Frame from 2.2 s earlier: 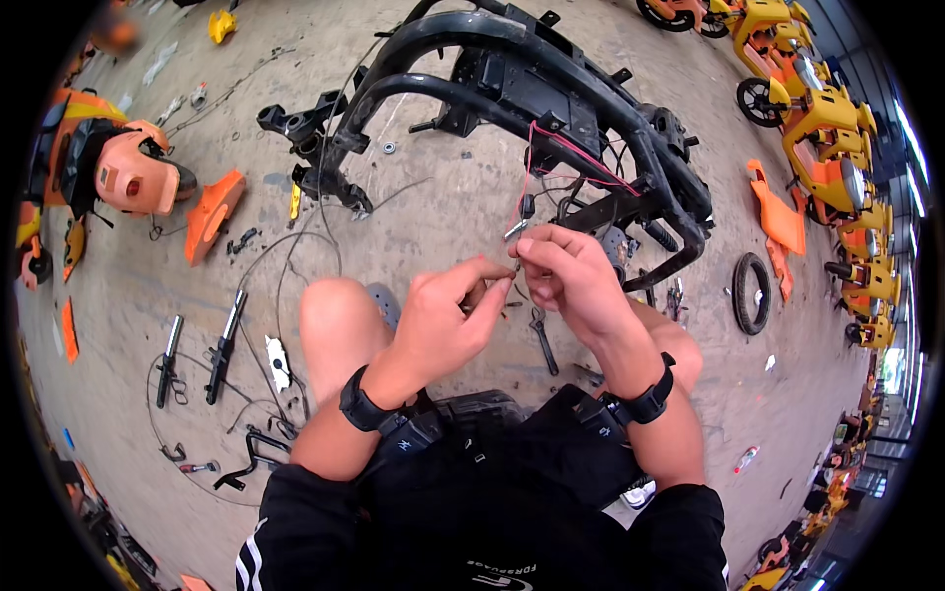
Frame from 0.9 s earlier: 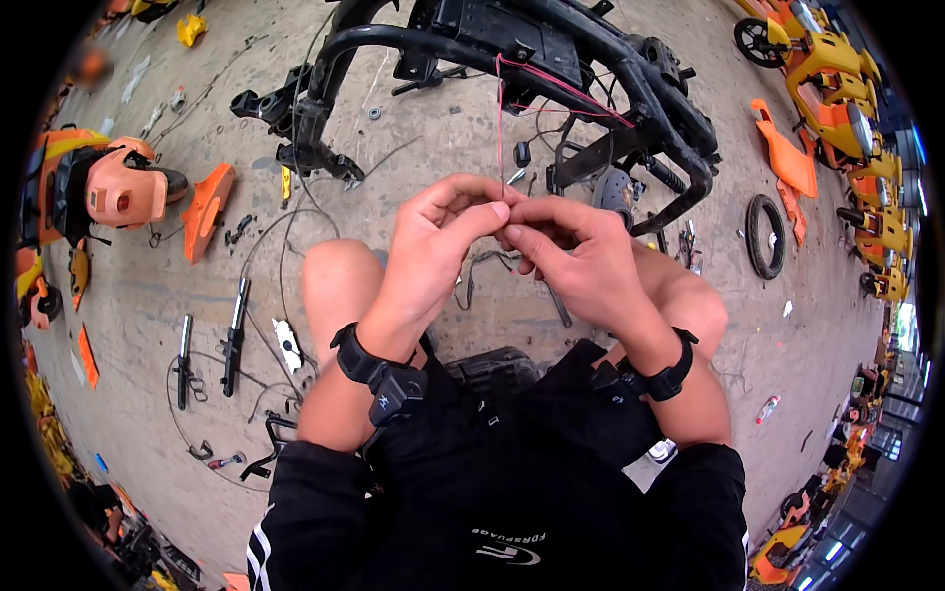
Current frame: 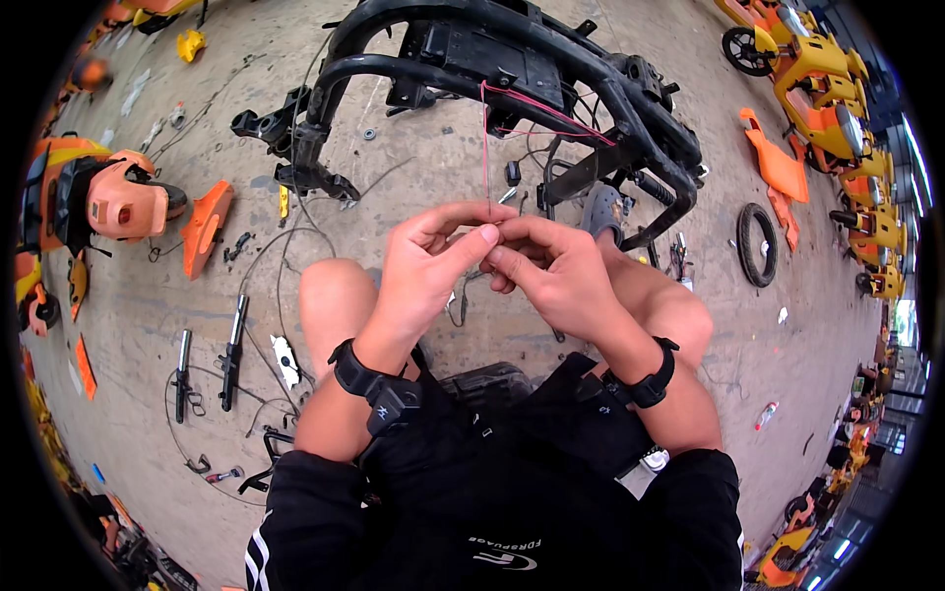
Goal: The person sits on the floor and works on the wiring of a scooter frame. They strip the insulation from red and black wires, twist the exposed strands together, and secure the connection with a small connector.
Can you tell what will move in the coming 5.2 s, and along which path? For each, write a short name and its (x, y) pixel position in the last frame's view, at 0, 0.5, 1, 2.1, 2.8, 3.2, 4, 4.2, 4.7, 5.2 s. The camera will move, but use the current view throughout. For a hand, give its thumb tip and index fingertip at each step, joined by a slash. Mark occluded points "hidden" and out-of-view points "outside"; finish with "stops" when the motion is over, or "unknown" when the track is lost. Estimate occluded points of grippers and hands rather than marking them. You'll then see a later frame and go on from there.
left hand: (486, 228)/(494, 210) (470, 232)/(476, 211) (471, 233)/(478, 218) (473, 236)/(476, 227) (467, 238)/(470, 228) (466, 238)/(471, 234) (461, 235)/(465, 235) (456, 232)/(462, 234) (452, 230)/(464, 234) (447, 231)/(460, 238)
right hand: (491, 254)/(483, 244) (489, 230)/(495, 209) (500, 219)/(498, 206) (490, 229)/(487, 215) (481, 221)/(473, 217) (482, 220)/(475, 211) (491, 212)/(483, 205) (506, 196)/(495, 188) (471, 224)/(460, 210) (468, 220)/(467, 210)

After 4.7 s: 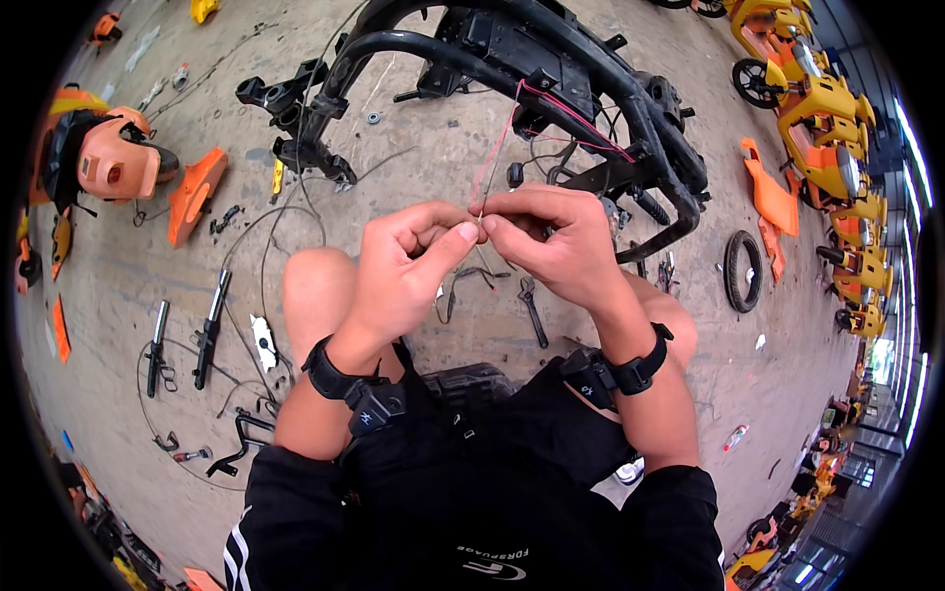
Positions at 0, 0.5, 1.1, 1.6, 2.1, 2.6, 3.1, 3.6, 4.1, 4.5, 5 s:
left hand: (470, 227)/(480, 232) (466, 227)/(476, 236) (458, 227)/(470, 234) (466, 227)/(478, 241) (473, 237)/(483, 248) (471, 242)/(482, 256) (449, 220)/(457, 212) (475, 230)/(484, 218) (481, 237)/(491, 218) (485, 232)/(499, 213) (487, 236)/(501, 221)
right hand: (489, 223)/(479, 208) (486, 218)/(486, 208) (522, 195)/(517, 186) (516, 160)/(493, 169) (503, 173)/(480, 191) (503, 192)/(485, 205) (482, 254)/(478, 252) (477, 278)/(478, 264) (506, 225)/(513, 206) (517, 220)/(515, 206) (522, 232)/(525, 219)

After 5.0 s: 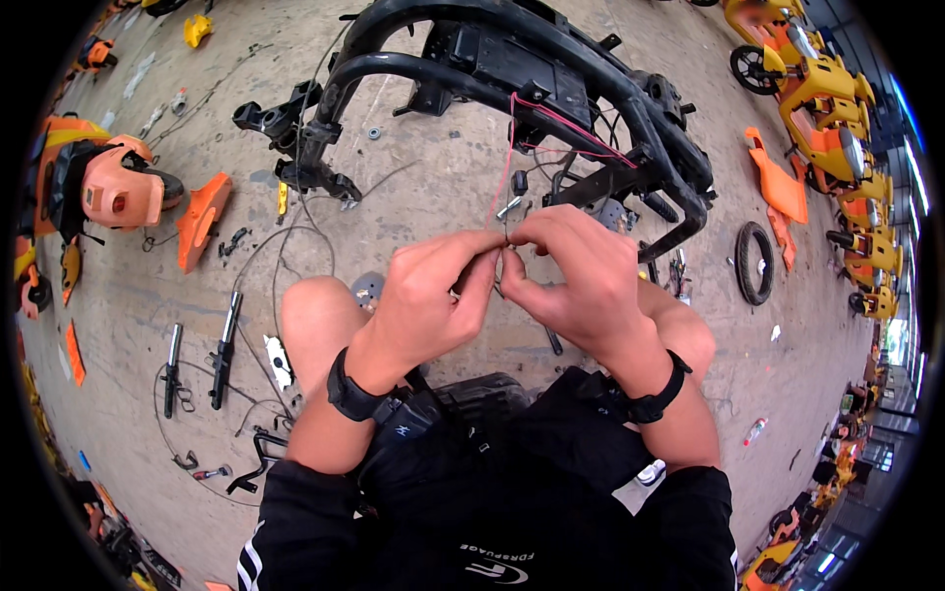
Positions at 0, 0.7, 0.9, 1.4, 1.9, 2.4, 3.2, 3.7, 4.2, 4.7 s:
red and black wire pair: (509, 157) (508, 156) (509, 154) (509, 155) (503, 157) (507, 155) (508, 153) (505, 154) (487, 165) (498, 156)
left hand: (489, 255)/(502, 239) (483, 258)/(498, 246) (481, 255)/(496, 242) (478, 253)/(497, 239) (467, 250)/(483, 239) (477, 254)/(494, 242) (471, 254)/(486, 244) (471, 252)/(487, 241) (451, 243)/(462, 240) (471, 233)/(487, 222)
right hand: (524, 248)/(526, 236) (510, 247)/(514, 221) (512, 245)/(511, 215) (511, 243)/(512, 211) (544, 216)/(557, 184) (507, 251)/(513, 226) (505, 242)/(502, 212) (535, 220)/(544, 193) (526, 231)/(508, 199) (507, 216)/(507, 193)

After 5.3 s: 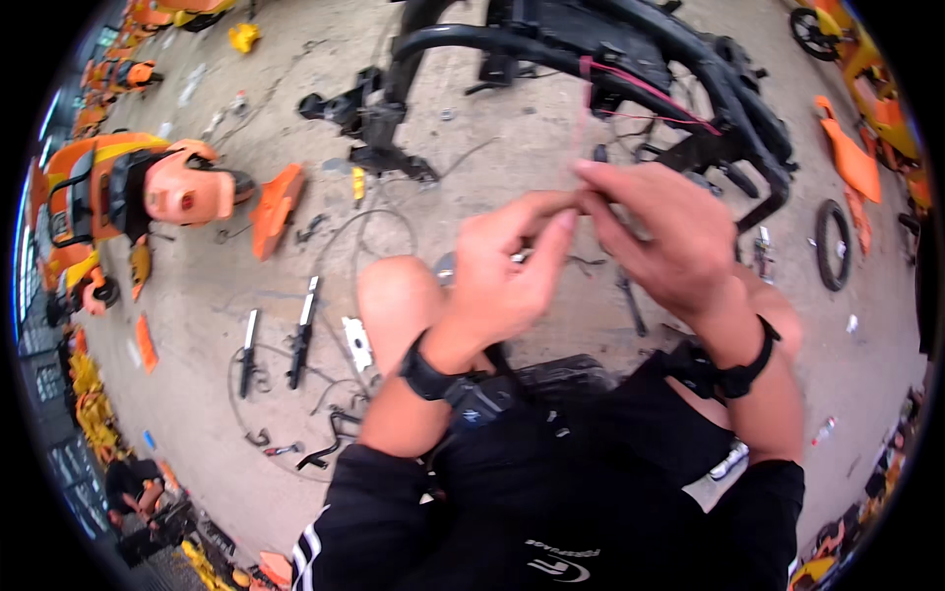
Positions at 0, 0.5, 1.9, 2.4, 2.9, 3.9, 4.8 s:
red and black wire pair: (583, 121) (576, 121) (564, 115) (581, 118) stops
left hand: (567, 219)/(575, 202) (566, 216)/(572, 198) (544, 212)/(550, 200) (564, 222)/(578, 208) (564, 222)/(577, 205) (549, 218)/(554, 205) (543, 212)/(573, 224)
right hand: (595, 199)/(584, 166) (590, 204)/(581, 168) (569, 221)/(567, 186) (588, 212)/(580, 172) (594, 213)/(588, 185) (581, 217)/(582, 184) (588, 166)/(559, 185)

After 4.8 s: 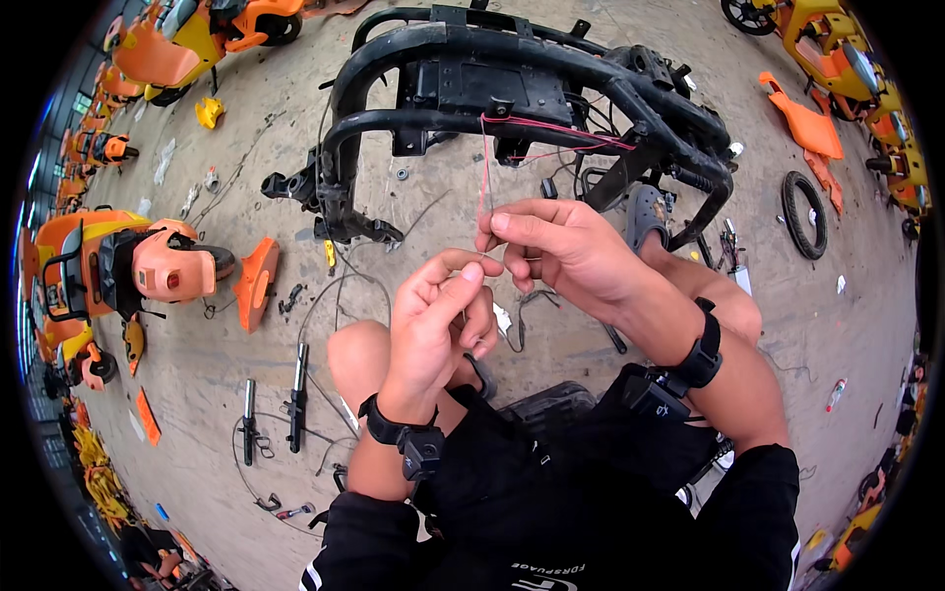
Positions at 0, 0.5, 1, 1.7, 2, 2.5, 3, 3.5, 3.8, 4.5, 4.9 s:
left hand: (468, 263)/(499, 268) (489, 277)/(502, 275) (492, 280)/(494, 267) (499, 212)/(517, 217) (499, 233)/(518, 227) (495, 237)/(518, 234) (495, 229)/(516, 234) (509, 246)/(513, 226) (512, 263)/(513, 247) (515, 274)/(523, 265) (497, 274)/(516, 272)
right hand: (498, 215)/(480, 235) (502, 244)/(480, 236) (511, 252)/(497, 248) (520, 252)/(506, 247) (516, 276)/(503, 275) (516, 281)/(504, 277) (520, 280)/(507, 269) (539, 259)/(531, 242) (533, 254)/(524, 210) (530, 215)/(505, 202) (518, 226)/(492, 202)

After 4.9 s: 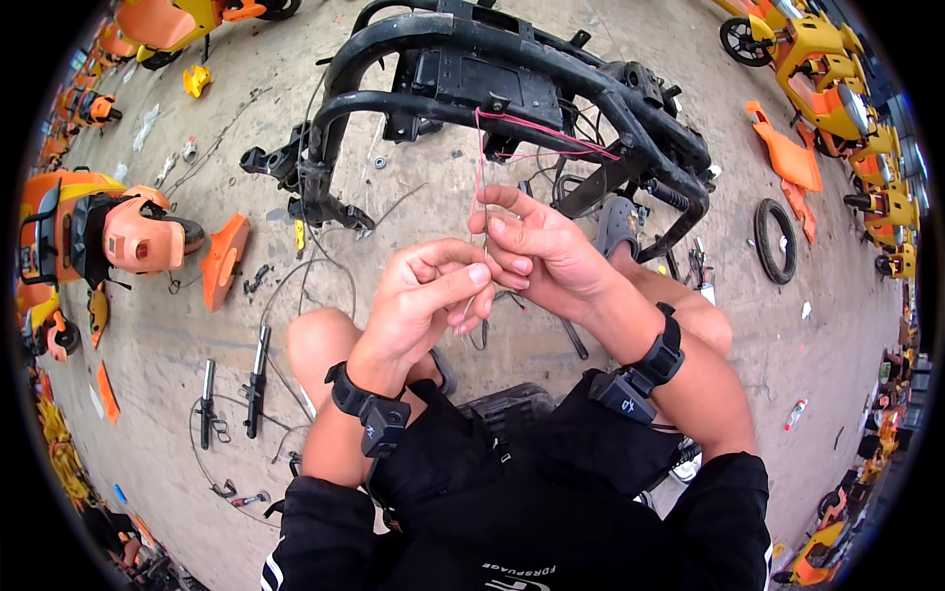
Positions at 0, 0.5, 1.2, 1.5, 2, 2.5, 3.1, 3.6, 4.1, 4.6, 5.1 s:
red and black wire pair: (480, 165) (475, 163) (476, 165) (476, 162) (482, 163) (489, 168) (478, 189) (478, 178) (483, 169) (492, 172) (482, 165)
left hand: (475, 267)/(493, 267) (467, 274)/(492, 274) (469, 288)/(492, 286) (471, 287)/(497, 287) (478, 295)/(497, 292) (476, 297)/(489, 300) (480, 306)/(490, 305) (489, 303)/(493, 301) (484, 270)/(485, 247) (494, 265)/(504, 251) (488, 264)/(493, 245)
right hand: (500, 221)/(475, 195) (489, 229)/(458, 201) (496, 224)/(450, 186) (497, 224)/(451, 188) (508, 228)/(468, 197) (502, 229)/(494, 184) (502, 244)/(501, 204) (497, 237)/(486, 208) (490, 227)/(482, 226) (513, 234)/(520, 180) (506, 237)/(490, 202)

